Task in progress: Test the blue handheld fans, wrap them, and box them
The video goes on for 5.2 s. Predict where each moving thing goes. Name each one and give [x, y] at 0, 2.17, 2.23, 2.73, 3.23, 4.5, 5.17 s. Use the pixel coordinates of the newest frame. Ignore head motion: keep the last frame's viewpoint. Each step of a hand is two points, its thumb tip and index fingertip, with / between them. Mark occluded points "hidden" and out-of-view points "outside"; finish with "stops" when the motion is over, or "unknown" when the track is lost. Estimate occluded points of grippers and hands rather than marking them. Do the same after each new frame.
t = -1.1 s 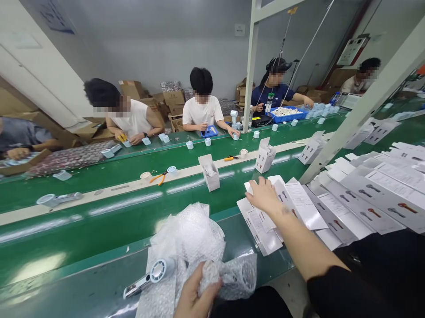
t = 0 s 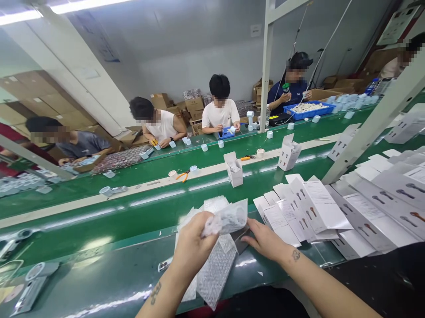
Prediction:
blue handheld fan: [35, 283] [21, 300] [20, 300] [97, 270] [171, 280] [243, 228] [245, 226]
white fan box: [240, 238] [201, 185] stops
bubble wrap bag: hidden hidden hidden hidden [200, 236] [218, 224] [224, 229]
left hand: [212, 229]/[215, 228] [18, 308]/[9, 312] [26, 302]/[19, 307] [121, 289]/[134, 282] [195, 305]/[210, 286] [228, 244]/[230, 249] [211, 225]/[210, 227]

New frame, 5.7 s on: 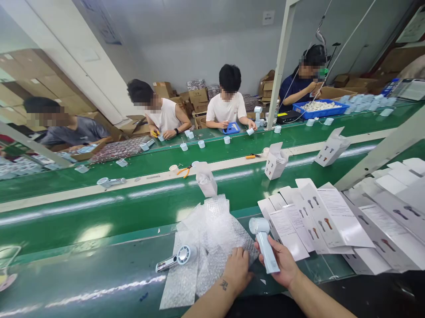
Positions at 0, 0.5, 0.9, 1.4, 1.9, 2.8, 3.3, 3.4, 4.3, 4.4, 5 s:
blue handheld fan: [264, 243] [262, 273] [267, 282] [272, 306] [255, 275] [217, 215] hidden hidden hidden hidden hidden
blue handheld fan: [175, 260] [175, 260] [175, 260] [175, 260] [175, 260] [175, 260] [175, 260] [175, 260] [181, 264] [181, 264] [200, 257]
white fan box: hidden hidden hidden hidden hidden [247, 226] [224, 222] [236, 220] [186, 178] [178, 180] [190, 183]
bubble wrap bag: [234, 240] [233, 240] [239, 237] [230, 259] [259, 282] [212, 218] hidden hidden hidden hidden hidden
left hand: [253, 274]/[250, 262] [243, 254]/[245, 260] [239, 262]/[243, 269] [256, 278]/[264, 280] [241, 261]/[246, 264] [195, 234]/[193, 230] [243, 250]/[253, 244] [247, 249]/[258, 235] unknown
right hand: [264, 235]/[258, 239] [263, 264]/[249, 254] [261, 266]/[252, 255] [249, 277]/[248, 264] [274, 273]/[269, 278] [253, 242]/[251, 215] [245, 252]/[246, 225] [246, 249]/[249, 223] [183, 185]/[189, 175] [171, 186]/[176, 176] [197, 246]/[200, 247]

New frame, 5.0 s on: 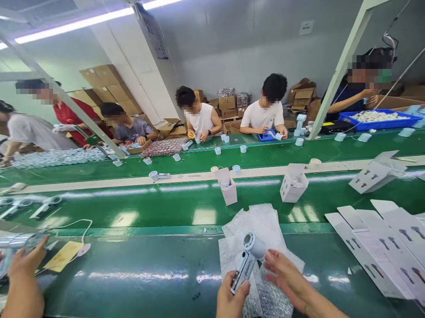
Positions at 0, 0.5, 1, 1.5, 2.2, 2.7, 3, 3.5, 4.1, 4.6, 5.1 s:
blue handheld fan: [246, 262] [317, 284] [363, 317] outside [354, 283] [342, 287] [339, 315] outside outside outside [345, 311]
bubble wrap bag: hidden [240, 267] [244, 274] [261, 272] [250, 256] [251, 258] [268, 269] [272, 271] [293, 269] [297, 260] [297, 257]
left hand: [246, 281]/[245, 279] outside/[241, 304] outside/[250, 307] [255, 280]/[250, 279] [275, 296]/[271, 283] [268, 272]/[265, 282] [309, 284]/[308, 287] [318, 299]/[315, 306] [301, 267]/[304, 271] [307, 282]/[314, 290] [297, 285]/[305, 294]
right hand: [268, 251]/[265, 252] [313, 266]/[303, 274] outside/[333, 288] [365, 305]/[332, 300] [349, 258]/[327, 274] [329, 265]/[316, 282] [333, 300]/[303, 281] outside/[307, 297] [338, 298]/[309, 269] [332, 288]/[330, 292] [329, 295]/[318, 282]

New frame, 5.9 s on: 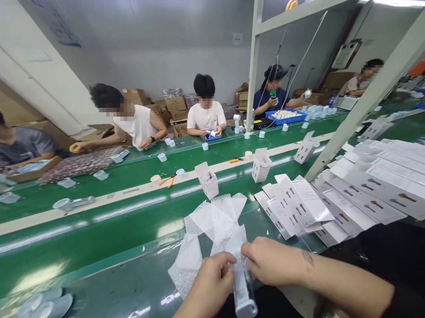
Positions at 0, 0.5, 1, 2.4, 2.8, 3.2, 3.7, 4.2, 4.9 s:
blue handheld fan: [241, 284] [211, 255] [183, 227] hidden [219, 233] [231, 234] [230, 230] [197, 223] hidden
white fan box: hidden hidden [262, 186] [239, 232] [237, 234] [236, 240] [230, 226] [203, 223] [165, 194]
bubble wrap bag: [234, 261] [206, 245] [176, 229] hidden [217, 237] [231, 234] [230, 230] [197, 223] hidden
stack of bubble wrap bags: [209, 234] [209, 234] [209, 234] [209, 234] [209, 234] [209, 234] [209, 234] [232, 224] [216, 240]
right hand: [256, 258]/[252, 261] [247, 228]/[241, 226] [261, 203]/[262, 185] [237, 231]/[229, 232] [235, 223]/[227, 227] [238, 225]/[239, 230] [240, 227]/[240, 233] [228, 201]/[234, 193] [228, 208]/[234, 198]

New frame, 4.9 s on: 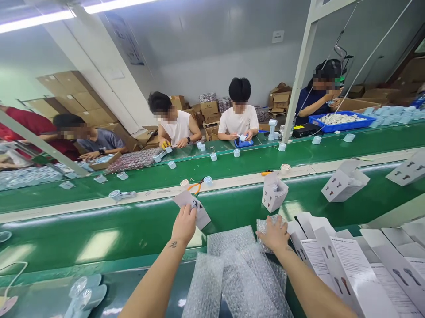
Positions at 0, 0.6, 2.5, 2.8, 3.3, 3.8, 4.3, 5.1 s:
blue handheld fan: [90, 301] [90, 301] [90, 301] [90, 301] [104, 307] outside outside outside
blue handheld fan: [76, 296] [76, 296] [76, 296] [76, 296] [87, 301] [198, 292] [201, 297] [201, 297]
white fan box: [193, 210] [199, 219] stops
bubble wrap bag: hidden hidden hidden outside outside outside outside [254, 303]
stack of bubble wrap bags: [242, 274] [235, 278] outside outside [208, 309] stops
left hand: [194, 217]/[197, 213] [216, 237]/[216, 230] outside/[187, 306] outside/[95, 316] outside outside outside outside
right hand: [259, 233]/[267, 221] [253, 254]/[256, 246] [241, 289]/[237, 279] [205, 300]/[206, 282] [236, 315]/[241, 295] [248, 294]/[250, 295] outside outside

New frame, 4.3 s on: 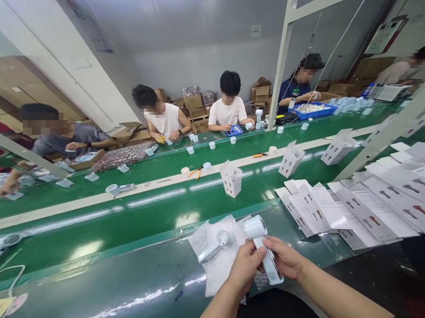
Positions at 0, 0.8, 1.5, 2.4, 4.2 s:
blue handheld fan: [263, 248] [311, 241] [302, 259] [312, 263] [260, 193]
bubble wrap bag: [249, 243] [259, 243] [279, 221] [272, 228] [262, 193]
left hand: [265, 248]/[268, 253] [275, 284]/[278, 272] [288, 238]/[288, 243] [294, 255]/[300, 253] [254, 199]/[251, 194]
right hand: [265, 240]/[256, 245] [320, 222]/[305, 241] [309, 253]/[296, 252] [311, 248]/[293, 237] [275, 225]/[274, 199]

